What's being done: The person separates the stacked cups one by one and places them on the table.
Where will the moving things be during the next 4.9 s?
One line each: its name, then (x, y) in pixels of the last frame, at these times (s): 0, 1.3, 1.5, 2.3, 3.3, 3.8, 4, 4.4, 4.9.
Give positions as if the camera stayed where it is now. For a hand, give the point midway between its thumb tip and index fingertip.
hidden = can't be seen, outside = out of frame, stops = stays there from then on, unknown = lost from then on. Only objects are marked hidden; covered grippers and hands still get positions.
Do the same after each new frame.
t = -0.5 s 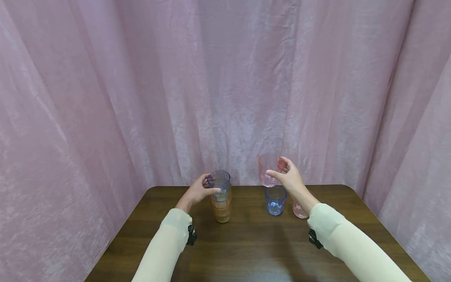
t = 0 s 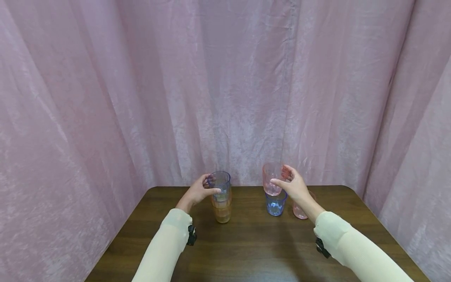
pink translucent cup: (274, 179) (282, 200) (284, 202) (284, 213) (288, 227) (289, 224) (287, 222) (286, 221) (283, 217)
right hand: (276, 171) (282, 189) (282, 190) (282, 202) (280, 212) (281, 213) (281, 214) (281, 214) (282, 209)

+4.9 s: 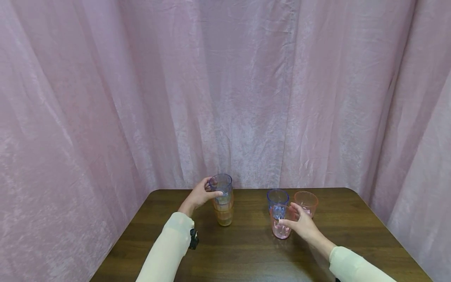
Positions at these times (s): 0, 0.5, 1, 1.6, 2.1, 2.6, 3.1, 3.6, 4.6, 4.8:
right hand: (283, 211) (283, 201) (274, 192) (254, 183) (239, 181) (230, 180) (224, 180) (222, 181) (222, 175) (223, 173)

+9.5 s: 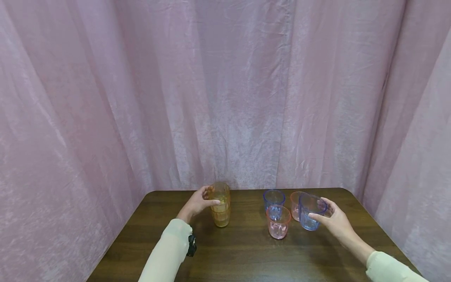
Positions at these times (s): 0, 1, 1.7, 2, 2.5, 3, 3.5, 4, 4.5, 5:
blue translucent cup: (311, 212) (310, 223) (311, 225) (311, 225) (311, 225) (308, 223) stops
right hand: (314, 206) (311, 216) (311, 219) (311, 219) (310, 219) (312, 215) (311, 204) (300, 190) (277, 183) (257, 179)

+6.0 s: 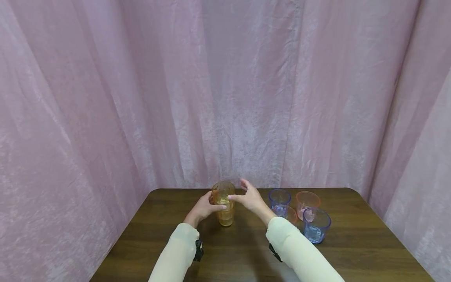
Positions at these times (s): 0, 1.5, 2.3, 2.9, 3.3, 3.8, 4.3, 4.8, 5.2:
yellow translucent cup: (223, 196) (225, 195) (224, 193) (225, 188) (230, 188) (238, 194) (249, 201) (260, 208) (268, 218)
right hand: (233, 187) (225, 189) (224, 185) (227, 179) (232, 179) (240, 185) (251, 192) (261, 200) (271, 209)

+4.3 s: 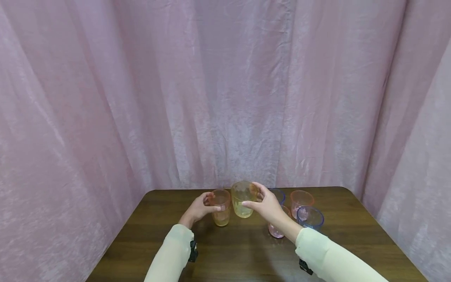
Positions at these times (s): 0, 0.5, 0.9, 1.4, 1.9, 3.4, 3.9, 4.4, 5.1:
yellow translucent cup: (244, 200) (254, 206) (262, 216) (271, 226) (280, 237) (281, 246) stops
right hand: (245, 191) (256, 199) (265, 207) (273, 217) (282, 227) (287, 227) (277, 213) (255, 196) (230, 179)

